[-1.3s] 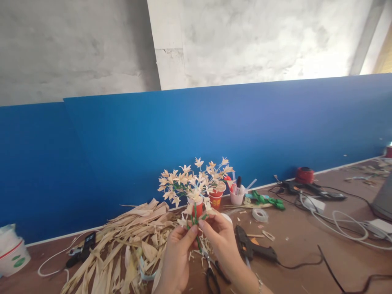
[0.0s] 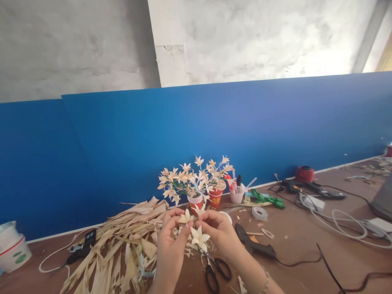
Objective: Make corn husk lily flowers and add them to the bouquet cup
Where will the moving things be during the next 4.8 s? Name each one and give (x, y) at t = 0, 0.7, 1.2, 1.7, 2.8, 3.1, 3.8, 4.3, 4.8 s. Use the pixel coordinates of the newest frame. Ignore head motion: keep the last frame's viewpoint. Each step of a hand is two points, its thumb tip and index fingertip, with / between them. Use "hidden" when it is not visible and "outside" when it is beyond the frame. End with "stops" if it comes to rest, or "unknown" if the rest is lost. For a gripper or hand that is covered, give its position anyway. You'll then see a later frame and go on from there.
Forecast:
corn husk lily sprig with green stem: (196, 227) (203, 226) (206, 223) (198, 213) (193, 216) (194, 217) stops
left hand: (191, 219)/(190, 222) (188, 218)/(190, 217) (208, 233)/(205, 234) (198, 222)/(195, 220) (188, 219)/(184, 220) (193, 220)/(192, 224) (196, 221)/(197, 218) (192, 220)/(192, 215) (200, 225)/(200, 220)
right hand: (195, 224)/(197, 225) (206, 215)/(205, 216) (209, 209)/(207, 215) (204, 211)/(204, 220) (197, 217)/(195, 222) (194, 220)/(193, 220) (199, 215)/(197, 221) (195, 218)/(196, 221) (197, 218)/(197, 217)

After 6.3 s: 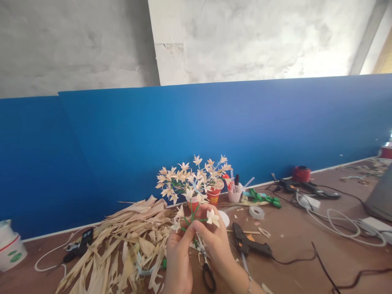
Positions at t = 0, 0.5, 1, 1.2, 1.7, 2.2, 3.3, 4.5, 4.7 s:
corn husk lily sprig with green stem: (193, 214) (197, 218) (188, 210) (197, 216) (220, 196) (220, 144) (198, 161) (202, 166) (204, 166)
left hand: (198, 224)/(197, 221) (202, 226)/(202, 218) (189, 218)/(189, 214) (195, 222)/(193, 217) (197, 223)/(190, 210) (175, 213)/(172, 212) (177, 214)/(175, 214) stops
right hand: (196, 221)/(200, 213) (200, 215)/(203, 216) (207, 226)/(199, 205) (208, 220)/(205, 207) (221, 196)/(224, 200) (221, 143)/(224, 143) (198, 160)/(200, 161) (203, 168)/(204, 170) (206, 167)/(207, 169)

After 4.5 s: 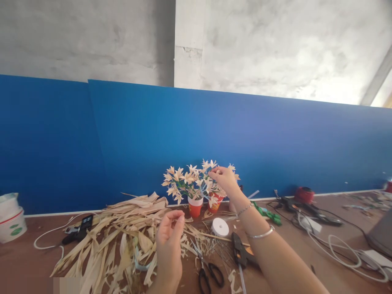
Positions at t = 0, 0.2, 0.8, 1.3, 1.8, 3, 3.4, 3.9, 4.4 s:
black-handled scissors: (205, 266) (205, 266) (205, 266) (205, 266) (205, 266) (201, 266) (202, 260) (207, 259) (210, 238)
left hand: (184, 216)/(181, 214) (184, 216)/(181, 214) (183, 216)/(180, 214) (185, 217)/(183, 215) (186, 217)/(182, 216) (153, 253)/(149, 258) (142, 262)/(143, 267) outside (182, 242)/(188, 240)
right hand: (210, 173)/(211, 175) (214, 173)/(214, 175) (210, 182)/(205, 181) (211, 180)/(210, 178) (214, 184)/(208, 176) (208, 265)/(204, 260) (215, 272)/(204, 260) (218, 268)/(210, 256) (212, 247)/(211, 231)

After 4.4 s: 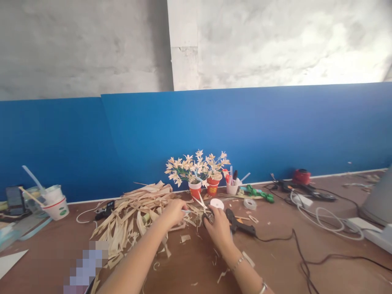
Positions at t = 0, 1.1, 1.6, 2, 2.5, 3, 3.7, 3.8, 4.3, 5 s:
black-handled scissors: (206, 212) (192, 224) (195, 217) (196, 218) (189, 230) (185, 238) (180, 239) (179, 242) (179, 241) (196, 223)
light blue ribbon scrap: hidden hidden hidden (176, 221) (170, 231) (169, 229) (160, 230) (161, 232) (161, 230) (176, 211)
short pale corn husk piece: hidden hidden hidden (172, 213) (166, 212) (163, 211) (157, 207) (157, 208) (158, 208) (152, 209)
left hand: (184, 214)/(188, 214) (165, 228)/(172, 228) (173, 230)/(179, 223) (173, 221)/(173, 224) (170, 217)/(169, 222) (169, 216)/(168, 222) (162, 214)/(162, 219) (163, 214)/(163, 219) (163, 214)/(162, 221) (156, 212)/(157, 216)
right hand: (208, 218)/(208, 207) (198, 232)/(191, 221) (200, 226)/(196, 216) (197, 224)/(196, 215) (198, 238)/(191, 231) (195, 245)/(193, 245) (189, 247)/(187, 245) (188, 249)/(186, 246) (187, 247)/(188, 246) (195, 226)/(194, 225)

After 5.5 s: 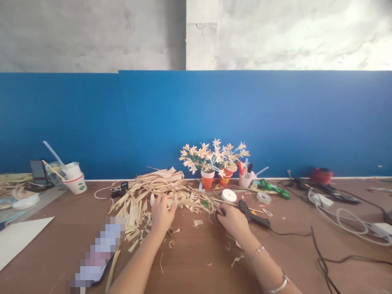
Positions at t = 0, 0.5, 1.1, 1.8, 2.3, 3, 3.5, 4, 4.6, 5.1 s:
black-handled scissors: (217, 210) (211, 208) (210, 210) (206, 214) (205, 216) (201, 225) (169, 254) (178, 229) (190, 214) (195, 223)
left hand: (174, 204)/(174, 200) (183, 210)/(190, 198) (189, 214)/(196, 209) (165, 198)/(160, 189) (153, 201)/(147, 193) (150, 167)/(150, 165) (152, 154)/(158, 154) (175, 149)/(179, 148) (161, 184)/(161, 180) unknown
right hand: (221, 215)/(219, 210) (208, 208)/(208, 205) (202, 217)/(206, 208) (200, 219)/(203, 211) (200, 222)/(201, 214) (199, 230)/(195, 224) (172, 264)/(169, 261) (163, 222)/(159, 229) (190, 208)/(188, 211) (189, 220)/(189, 220)

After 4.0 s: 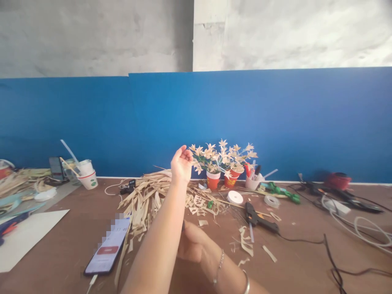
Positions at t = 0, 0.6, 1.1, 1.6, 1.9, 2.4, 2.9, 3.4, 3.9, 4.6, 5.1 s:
black-handled scissors: (183, 227) (196, 213) (200, 222) (200, 223) (200, 222) (211, 209) (210, 208) (210, 215) (201, 223) stops
long wide corn husk strip: hidden hidden hidden hidden (153, 168) (196, 205) (196, 219) (185, 201) (181, 200) (190, 205) (190, 205)
left hand: (182, 149)/(186, 148) (167, 183)/(167, 179) unknown
right hand: (169, 220)/(166, 226) (195, 208)/(193, 210) (195, 219)/(194, 219) (194, 222)/(194, 221) (192, 224)/(194, 219) (202, 213)/(206, 204) (202, 215)/(205, 208) (202, 214)/(204, 212) (199, 230)/(199, 226) (194, 223)/(192, 217) (194, 224)/(191, 218)

